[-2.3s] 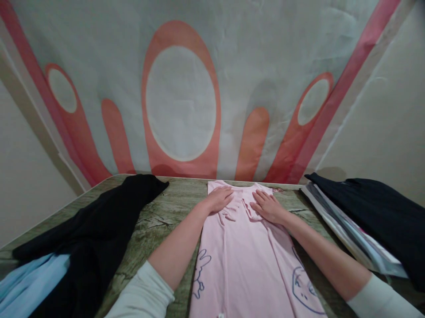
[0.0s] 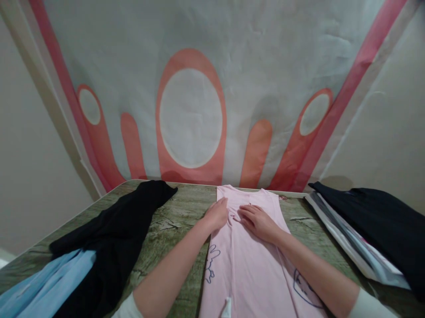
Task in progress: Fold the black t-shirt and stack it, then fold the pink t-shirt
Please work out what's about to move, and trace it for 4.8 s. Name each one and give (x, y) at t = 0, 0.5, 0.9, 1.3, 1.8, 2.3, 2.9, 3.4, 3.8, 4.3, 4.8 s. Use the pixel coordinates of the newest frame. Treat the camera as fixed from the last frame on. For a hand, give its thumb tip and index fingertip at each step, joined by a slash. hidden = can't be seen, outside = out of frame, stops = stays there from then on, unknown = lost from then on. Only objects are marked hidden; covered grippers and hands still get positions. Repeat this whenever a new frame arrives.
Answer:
pink t-shirt: (252, 240) (260, 255) (260, 254) (259, 251) (261, 257) (259, 262) (253, 245) (251, 251) (251, 250) (250, 249) (248, 249)
left hand: (228, 209)/(230, 201) (222, 256)/(224, 238) (220, 260)/(222, 242) (223, 262)/(225, 246) outside outside (183, 284)/(190, 278) (181, 287)/(184, 286) (183, 289)/(190, 280) (181, 291)/(190, 284) (188, 296)/(200, 291)
right hand: (244, 220)/(237, 213) (247, 231)/(239, 222) (244, 263)/(229, 255) (240, 271)/(233, 266) (243, 265)/(232, 257) (241, 287)/(235, 286) (228, 246)/(229, 247) (206, 304)/(209, 301) (208, 295)/(207, 295) (211, 293)/(212, 297) (224, 253)/(221, 254)

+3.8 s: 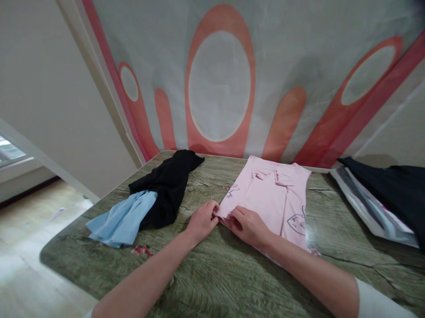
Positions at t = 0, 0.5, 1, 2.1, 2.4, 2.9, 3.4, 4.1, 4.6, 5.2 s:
left hand: (214, 218)/(219, 213) (213, 218)/(219, 215) (219, 220)/(227, 219) (215, 218)/(223, 215) (214, 218)/(223, 212) (213, 219)/(221, 209) (216, 220)/(224, 218) (233, 234)/(238, 225) (244, 238)/(248, 236) (286, 216)/(280, 204)
right hand: (232, 222)/(231, 223) (234, 221)/(235, 223) (245, 200)/(242, 201) (235, 221)/(233, 220) (236, 219)/(235, 220) (239, 216)/(241, 219) (235, 220)/(233, 223) (256, 193)/(251, 184) (276, 193)/(280, 183) (285, 188)/(284, 183)

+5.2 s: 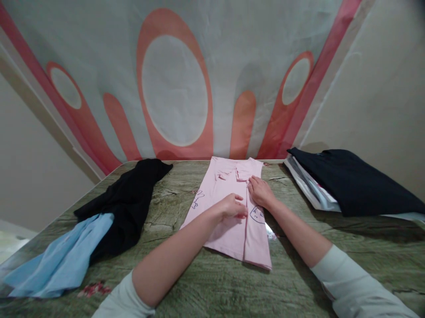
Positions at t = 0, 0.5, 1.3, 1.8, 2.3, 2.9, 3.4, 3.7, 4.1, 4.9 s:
left hand: (249, 212)/(244, 201) (248, 222)/(246, 206) (247, 222)/(247, 211) (245, 222)/(247, 212) (245, 222)/(247, 212) (247, 221)/(248, 213) (251, 234)/(253, 228) (251, 234)/(252, 226) (248, 233)/(248, 232) (250, 235)/(246, 236)
right hand: (249, 184)/(249, 179) (249, 184)/(248, 179) (255, 220)/(256, 217) (259, 213)/(260, 211) (260, 212)/(263, 211) (264, 217)/(262, 212) (264, 236)/(250, 233) (265, 235)/(263, 236) (268, 237)/(262, 241) (265, 231)/(257, 234)

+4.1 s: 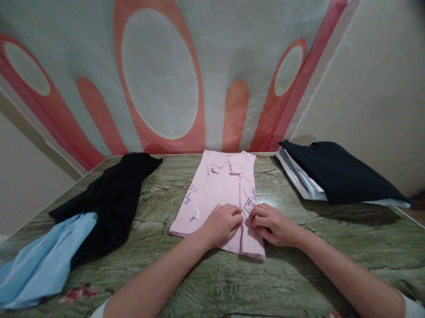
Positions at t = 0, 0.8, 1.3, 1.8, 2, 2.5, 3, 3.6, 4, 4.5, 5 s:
left hand: (241, 226)/(241, 225) (243, 227)/(239, 229) (243, 225)/(246, 224) (244, 226)/(249, 224) (244, 228)/(248, 225) (244, 232)/(248, 226) (207, 204)/(214, 194) (198, 226)/(200, 215) (190, 239)/(195, 233) (185, 239)/(195, 234) (185, 238)/(194, 233)
right hand: (261, 228)/(255, 233) (257, 223)/(249, 226) (266, 210)/(261, 219) (268, 203)/(254, 200) (269, 198)/(254, 191) (243, 187)/(245, 176) (246, 177)/(245, 170) (216, 203)/(209, 202) (218, 203)/(211, 202) (220, 205)/(213, 204) (218, 215)/(208, 219)

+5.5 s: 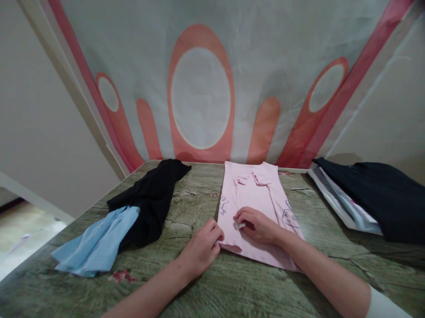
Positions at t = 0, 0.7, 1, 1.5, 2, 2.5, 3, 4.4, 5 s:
pink t-shirt: (255, 204) (254, 203) (254, 204) (255, 206) (253, 204) (259, 214) (256, 205) stops
left hand: (215, 244)/(223, 244) (212, 242)/(220, 241) (213, 245)/(224, 240) (221, 245)/(225, 243) (214, 244)/(220, 246) (241, 305)/(252, 297) (207, 189)/(208, 182) (236, 193)/(236, 188) (261, 215)/(259, 214)
right hand: (249, 227)/(239, 228) (241, 231)/(234, 232) (247, 229)/(244, 233) (248, 231)/(244, 234) (243, 235)/(239, 231) (263, 208)/(262, 194) (262, 193)/(253, 184) (310, 250)/(299, 247) (314, 250)/(303, 246)

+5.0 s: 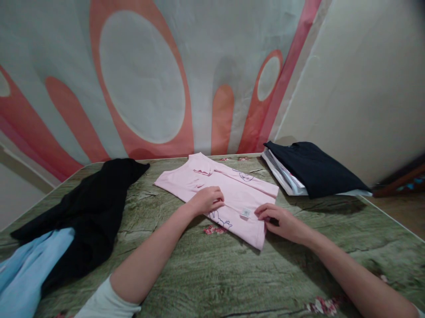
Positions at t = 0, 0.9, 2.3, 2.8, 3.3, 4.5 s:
pink t-shirt: (220, 193) (216, 188) stops
left hand: (224, 204)/(223, 203) (218, 197)/(215, 199) (253, 206)/(253, 199) (256, 198)/(256, 201) (256, 200)/(255, 201) (229, 202)/(231, 203)
right hand: (266, 223)/(258, 222) (268, 213)/(260, 210) (264, 203)/(257, 203) (265, 205)/(259, 213) (267, 223)/(268, 219) (263, 216)/(259, 216)

